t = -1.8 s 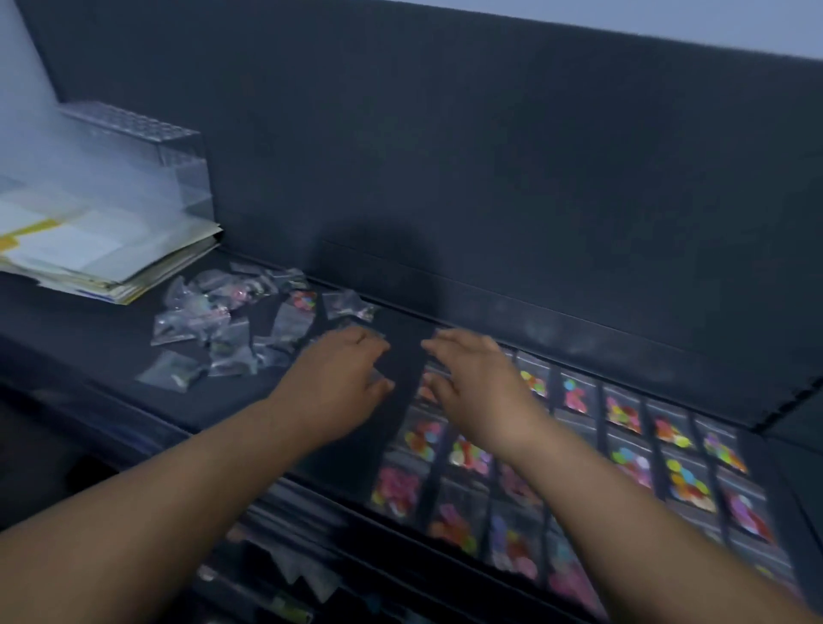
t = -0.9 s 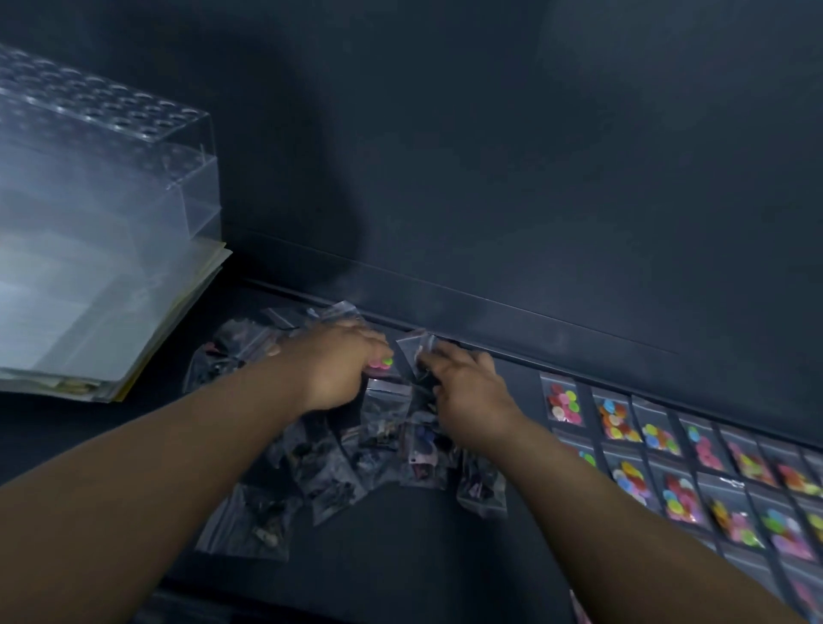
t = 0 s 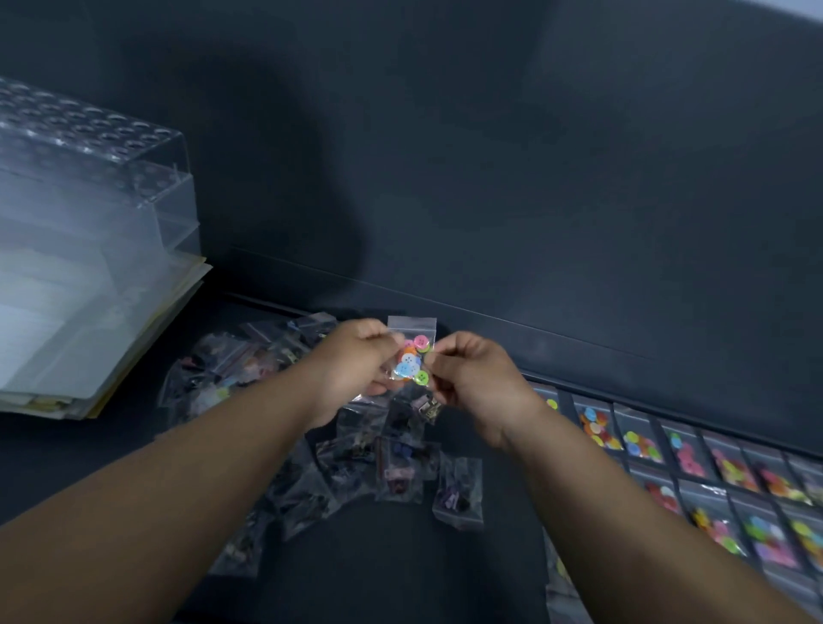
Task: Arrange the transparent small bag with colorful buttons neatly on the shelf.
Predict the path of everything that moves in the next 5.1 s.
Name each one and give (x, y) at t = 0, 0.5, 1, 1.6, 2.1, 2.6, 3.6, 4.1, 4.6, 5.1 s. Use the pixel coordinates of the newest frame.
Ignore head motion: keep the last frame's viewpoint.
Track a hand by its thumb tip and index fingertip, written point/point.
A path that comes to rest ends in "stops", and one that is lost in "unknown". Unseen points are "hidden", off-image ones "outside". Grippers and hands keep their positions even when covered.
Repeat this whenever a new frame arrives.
small bag of colorful buttons: (410, 354) (504, 350) (498, 398) (486, 395) (494, 396) stops
small bag of colorful buttons: hidden hidden hidden hidden hidden (265, 372) (288, 356) (312, 378) (326, 377) (348, 408)
small bag of colorful buttons: hidden hidden hidden hidden hidden hidden hidden (261, 383) (268, 371) (296, 377)
left hand: (406, 339)/(408, 351) (443, 383)/(447, 374) (474, 431)/(451, 378) (463, 424)/(441, 355) (272, 388)/(260, 363) (251, 379)/(232, 343) (268, 391)/(236, 372) (268, 395)/(237, 386) (263, 349)/(245, 350) (297, 361)/(292, 347)
right hand: (422, 359)/(427, 360) (521, 335)/(521, 340) (527, 407)/(507, 385) (492, 412)/(479, 372) (303, 396)/(286, 358) (286, 383)/(259, 343) (308, 346)/(298, 357) (327, 365)/(322, 366) (345, 372)/(329, 350) (358, 394)/(334, 358)

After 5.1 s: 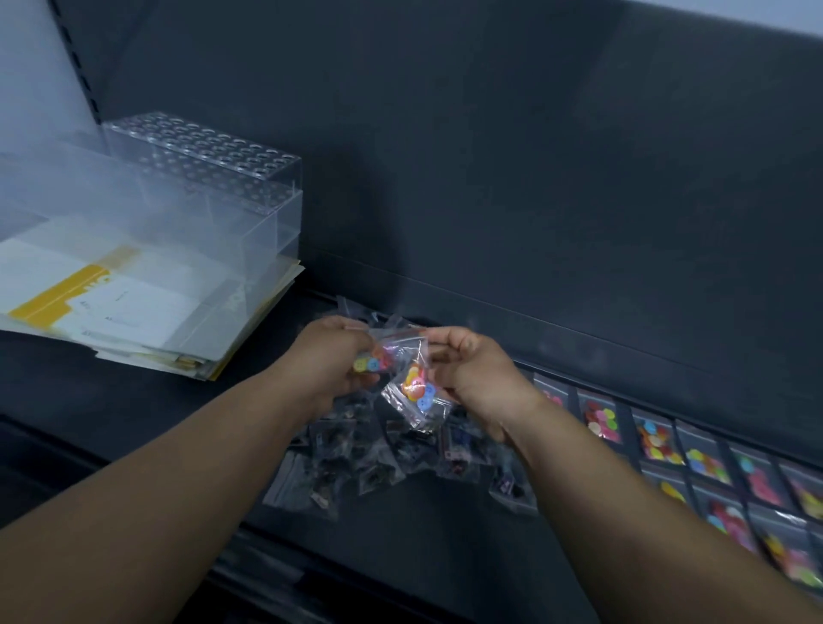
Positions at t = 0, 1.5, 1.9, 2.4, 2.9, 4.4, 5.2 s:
small bag of colorful buttons: (417, 390) (582, 429) (577, 456) (559, 460) (565, 469) (562, 472) (558, 461)
small bag of colorful buttons: (374, 359) (541, 411) (539, 485) (513, 455) (554, 439) (572, 539) (572, 539)
left hand: (376, 346)/(373, 333) (561, 408)/(552, 393) (531, 473)/(535, 478) (512, 440)/(508, 443) (535, 428)/(552, 425) (546, 475)/(582, 451) (545, 434)/(564, 408)
right hand: (426, 379)/(408, 345) (586, 426)/(593, 419) (595, 457)/(608, 461) (594, 477)/(562, 452) (588, 462)/(567, 427) (622, 503)/(563, 452) (615, 460)/(567, 424)

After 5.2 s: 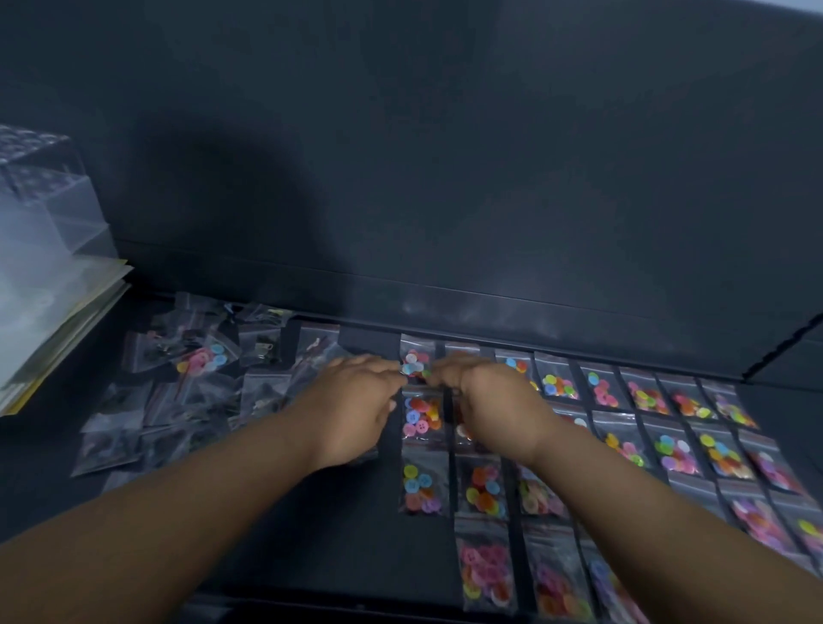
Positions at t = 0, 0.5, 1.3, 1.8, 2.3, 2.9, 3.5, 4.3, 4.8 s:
small bag of colorful buttons: (202, 358) (202, 358) (215, 346) (213, 349) (240, 323) (371, 378) (421, 545) (423, 554) (422, 560)
left hand: (396, 390)/(417, 361) (380, 385)/(412, 357) (214, 350)/(219, 331) (197, 341)/(185, 354) (230, 325)/(210, 321) (368, 382)/(355, 394) (405, 550)/(394, 532) (414, 542)/(418, 523) (183, 450)/(169, 420)
right hand: (468, 399)/(423, 376) (457, 378)/(408, 346) (273, 370)/(261, 336) (246, 382)/(247, 379) (268, 327)/(274, 312) (381, 350)/(381, 357) (429, 515)/(435, 519) (438, 508)/(419, 455) (274, 454)/(283, 436)

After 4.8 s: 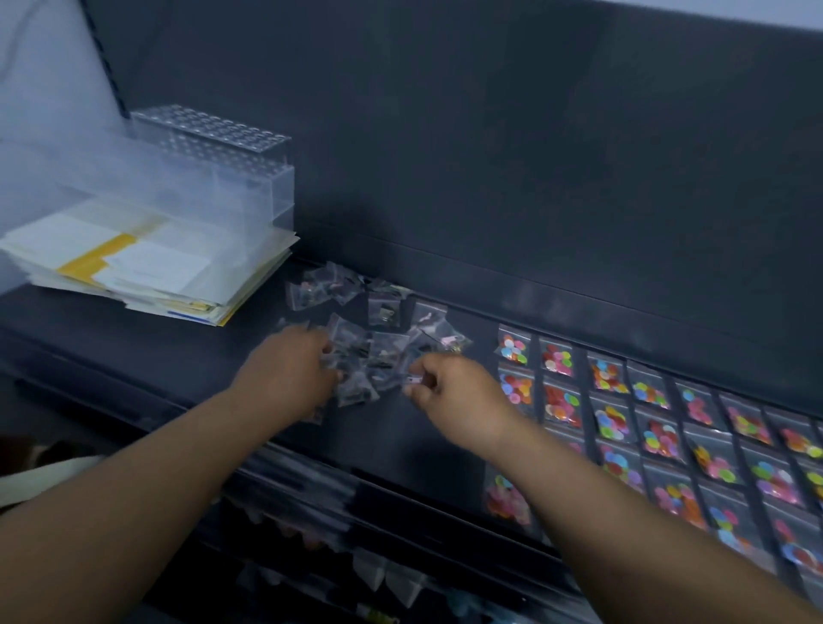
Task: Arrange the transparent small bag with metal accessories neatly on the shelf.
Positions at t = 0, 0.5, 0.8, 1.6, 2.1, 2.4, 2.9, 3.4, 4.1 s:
small bag of metal accessories: hidden (356, 378) (354, 375) (376, 360) (516, 390) (817, 597) outside outside outside
small bag of metal accessories: hidden hidden hidden (342, 325) (482, 357) (762, 565) outside outside outside
small bag of metal accessories: hidden (336, 336) (333, 335) (405, 341) (466, 346) (722, 538) outside outside outside
left hand: (339, 366)/(329, 345) (327, 361)/(316, 357) (322, 346)/(312, 342) (350, 330)/(346, 324) (492, 368)/(475, 351) (764, 589)/(742, 555) outside outside outside
right hand: (405, 381)/(409, 373) (343, 392)/(350, 364) (349, 381)/(355, 375) (378, 345)/(388, 343) (493, 380)/(515, 386) (789, 569)/(821, 584) outside outside outside

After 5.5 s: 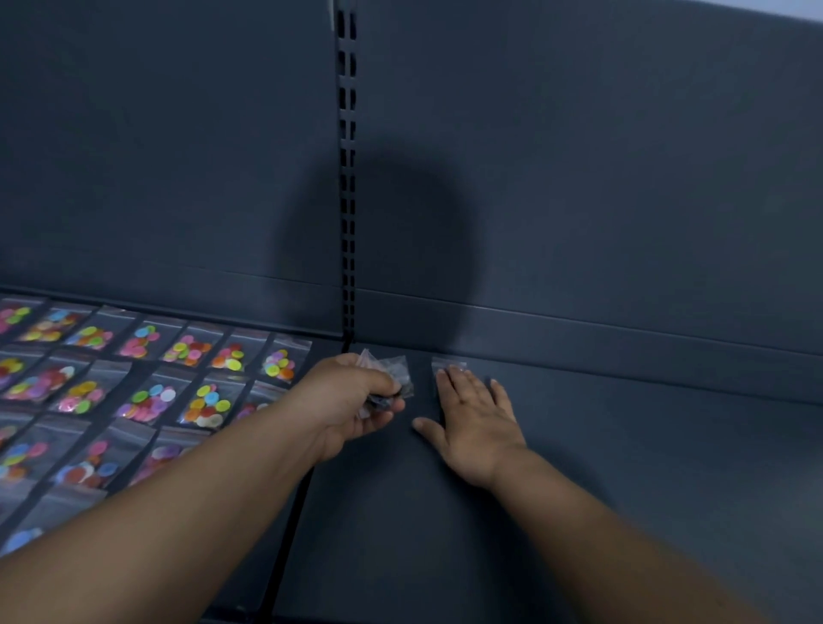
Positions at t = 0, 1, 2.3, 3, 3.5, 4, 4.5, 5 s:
small bag of metal accessories: (393, 377) (469, 386) (493, 377) (506, 380) (517, 382) (500, 381) (493, 378) (489, 383)
small bag of metal accessories: (372, 373) (452, 372) (482, 372) (555, 384) (590, 396) (566, 391) (568, 391) (572, 397)
left hand: (399, 386)/(391, 372) (456, 389)/(456, 374) (456, 376)/(464, 366) (540, 406)/(522, 392) (525, 405)/(528, 391) (508, 422)/(518, 389) (517, 427)/(519, 386) (505, 430)/(501, 374)
right hand: (416, 416)/(440, 365) (469, 407)/(477, 397) (495, 395)/(484, 370) (537, 404)/(540, 384) (560, 396)/(569, 394) (548, 428)/(536, 387) (540, 429)/(533, 387) (533, 431)/(525, 386)

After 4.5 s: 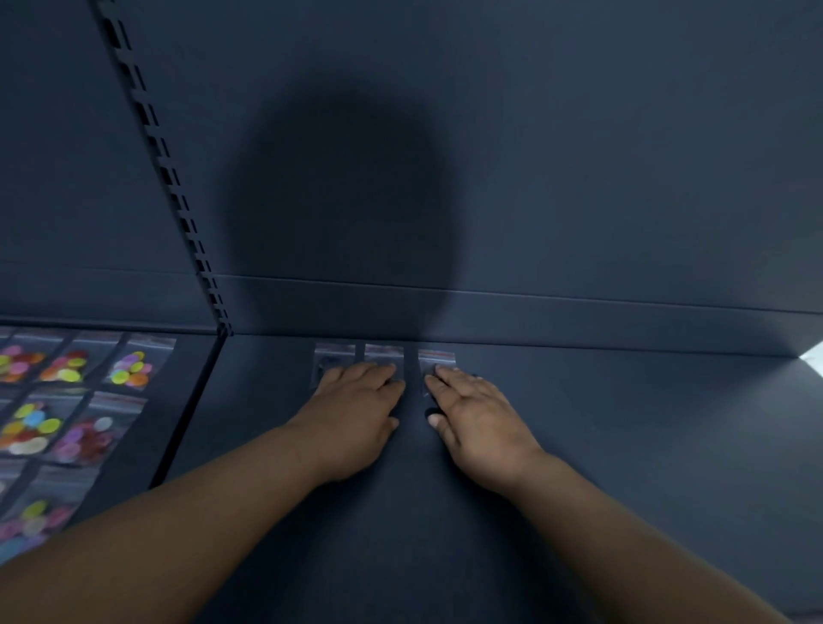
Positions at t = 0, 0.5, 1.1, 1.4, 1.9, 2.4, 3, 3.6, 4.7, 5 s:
left hand: (401, 410)/(408, 365) (376, 416)/(376, 355) outside unknown
right hand: (429, 409)/(425, 365) (414, 412)/(410, 365) outside outside unknown

